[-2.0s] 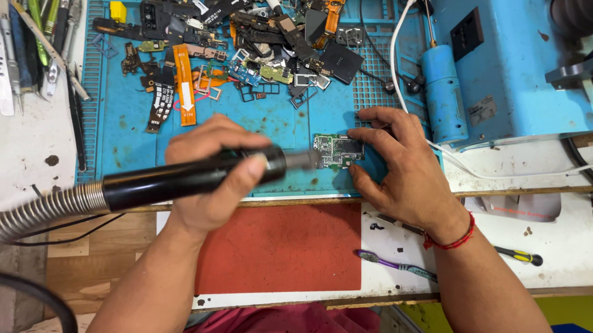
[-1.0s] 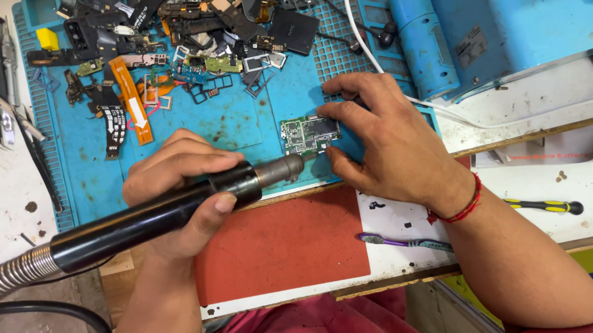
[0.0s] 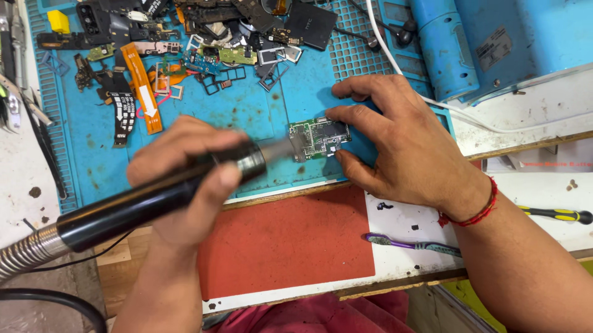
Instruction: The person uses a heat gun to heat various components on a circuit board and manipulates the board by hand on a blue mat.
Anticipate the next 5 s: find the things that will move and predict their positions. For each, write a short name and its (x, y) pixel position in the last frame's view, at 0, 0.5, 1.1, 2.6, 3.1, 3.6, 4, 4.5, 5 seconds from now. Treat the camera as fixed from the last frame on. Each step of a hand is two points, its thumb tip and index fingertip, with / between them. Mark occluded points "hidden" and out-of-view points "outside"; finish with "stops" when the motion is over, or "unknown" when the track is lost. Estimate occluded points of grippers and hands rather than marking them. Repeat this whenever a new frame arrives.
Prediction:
black heat gun with metal nozzle: (165, 194) (167, 190) (167, 201) (160, 193) (155, 196) (161, 201) (167, 199) (167, 206) (173, 203)
left hand: (237, 172)/(235, 141) (244, 173)/(240, 144) (246, 176)/(240, 143) (243, 166)/(232, 138) (239, 171)/(230, 142) (245, 175)/(236, 143) (245, 172)/(234, 140) (246, 179)/(237, 145) (256, 193)/(247, 152)

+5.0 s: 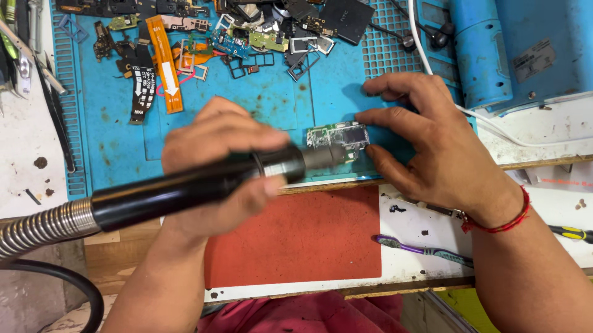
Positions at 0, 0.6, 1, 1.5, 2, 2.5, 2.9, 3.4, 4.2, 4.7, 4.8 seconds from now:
black heat gun with metal nozzle: (199, 186) (196, 191) (207, 190) (215, 209) (199, 188) (182, 182) (188, 189) (191, 181) (216, 189) (210, 181) (203, 176)
small green circuit board: (338, 142) (331, 149) (339, 152) (336, 147) (341, 168) (347, 167) (358, 169) (343, 170) (337, 163) (341, 138) (338, 136)
left hand: (284, 184)/(276, 141) (276, 183)/(272, 141) (273, 171)/(275, 141) (276, 189)/(274, 153) (260, 168)/(268, 145) (228, 147)/(242, 128) (234, 156)/(253, 140) (248, 153)/(259, 136) (273, 167)/(279, 148) (276, 153)/(276, 130) (271, 154)/(270, 130)
right hand: (373, 154)/(361, 120) (363, 160)/(355, 128) (369, 164)/(361, 130) (368, 163)/(361, 130) (373, 170)/(367, 138) (374, 163)/(369, 134) (379, 164)/(376, 135) (369, 168)/(367, 135) (366, 163)/(366, 133) (372, 148)/(370, 114) (370, 145)/(367, 113)

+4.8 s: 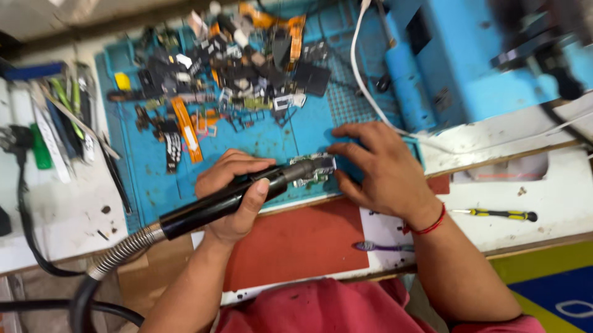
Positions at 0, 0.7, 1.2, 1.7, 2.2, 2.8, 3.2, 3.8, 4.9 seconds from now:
black heat gun with metal nozzle: (223, 203) (217, 209) (223, 205) (221, 199) (223, 199) (232, 209) (235, 213) (231, 214) (223, 202)
small green circuit board: (312, 168) (308, 175) (306, 178) (306, 181) (305, 182) (305, 185) (305, 185) (305, 185) (316, 175)
left hand: (267, 185)/(266, 169) (264, 189)/(263, 175) (271, 189)/(268, 175) (264, 180)/(263, 167) (267, 185)/(267, 169) (274, 198)/(274, 178) (280, 213)/(285, 193) (271, 196)/(270, 179) (263, 184)/(266, 170)
right hand: (340, 172)/(333, 150) (336, 176)/(332, 154) (335, 179)/(331, 156) (336, 180)/(328, 158) (336, 182)/(329, 158) (395, 258)/(390, 238) (386, 277)/(382, 268) (368, 300)/(366, 287) (337, 180)/(332, 157)

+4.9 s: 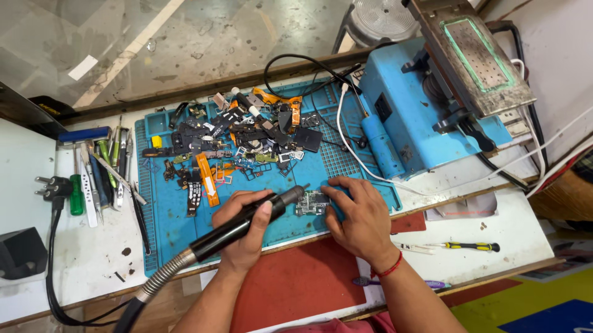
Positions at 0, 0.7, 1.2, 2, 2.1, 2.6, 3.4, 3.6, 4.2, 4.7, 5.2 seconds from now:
black heat gun with metal nozzle: (238, 227) (240, 224) (238, 229) (241, 232) (236, 231) (234, 230) (226, 231) (223, 225) (228, 227) stops
small green circuit board: (313, 202) (310, 204) (310, 205) (307, 206) (309, 207) (307, 206) (307, 206) (302, 193) (305, 199) (305, 199) (305, 207)
left hand: (271, 210)/(273, 200) (274, 208)/(273, 198) (270, 210)/(269, 200) (272, 212)/(271, 203) (270, 211)/(269, 202) (268, 211)/(267, 203) (258, 208)/(260, 201) (259, 206)/(260, 200) stops
right hand: (330, 209)/(325, 189) (328, 210)/(324, 189) (328, 210)/(324, 191) (327, 212)/(323, 193) (326, 211)/(322, 193) (326, 209)/(321, 192) (327, 206)/(322, 187) (324, 199)/(320, 183) (326, 201)/(321, 184) (327, 203)/(321, 184) outside

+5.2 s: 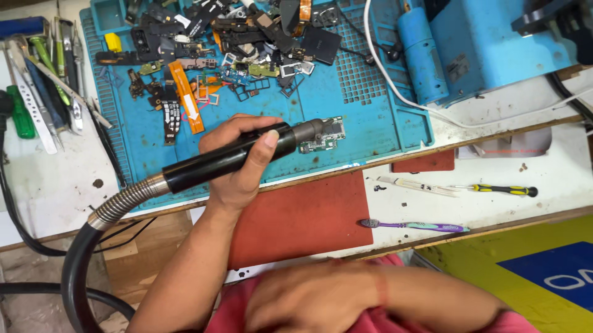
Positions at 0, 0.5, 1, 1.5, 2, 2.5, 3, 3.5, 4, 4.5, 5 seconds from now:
black heat gun with metal nozzle: (230, 159) (227, 168) (233, 174) (233, 174) (233, 166) (234, 166) (228, 187) (219, 178) (221, 176) (236, 169) (227, 164)
small green circuit board: (322, 134) (322, 134) (322, 134) (328, 142) stops
left hand: (271, 137)/(272, 125) (267, 144)/(269, 132) (275, 148)/(276, 137) (277, 150)/(279, 137) (281, 150)/(282, 138) (280, 147)/(280, 134) (276, 167)/(274, 147) (268, 164)/(266, 144) (267, 160)/(267, 142) (285, 158)/(283, 140) (275, 146)/(276, 131)
right hand: (283, 330)/(277, 319) outside/(289, 330) (356, 156)/(365, 121) (354, 151)/(353, 119) (353, 150)/(350, 119) stops

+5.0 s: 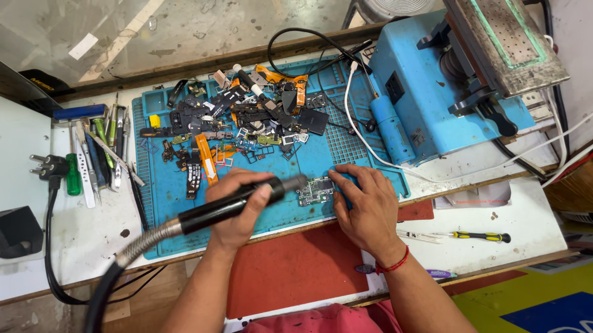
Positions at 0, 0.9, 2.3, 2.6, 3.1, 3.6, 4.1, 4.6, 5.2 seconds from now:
black heat gun with metal nozzle: (232, 206) (238, 219) (211, 213) (223, 211) (232, 210) (222, 207) (227, 209) (223, 213) (232, 209)
left hand: (270, 191)/(271, 181) (275, 202)/(273, 187) (249, 192)/(253, 182) (251, 193)/(255, 182) (252, 196)/(256, 186) (255, 190)/(259, 182) (261, 193)/(263, 181) (257, 198)/(262, 184) (268, 193)/(265, 179)

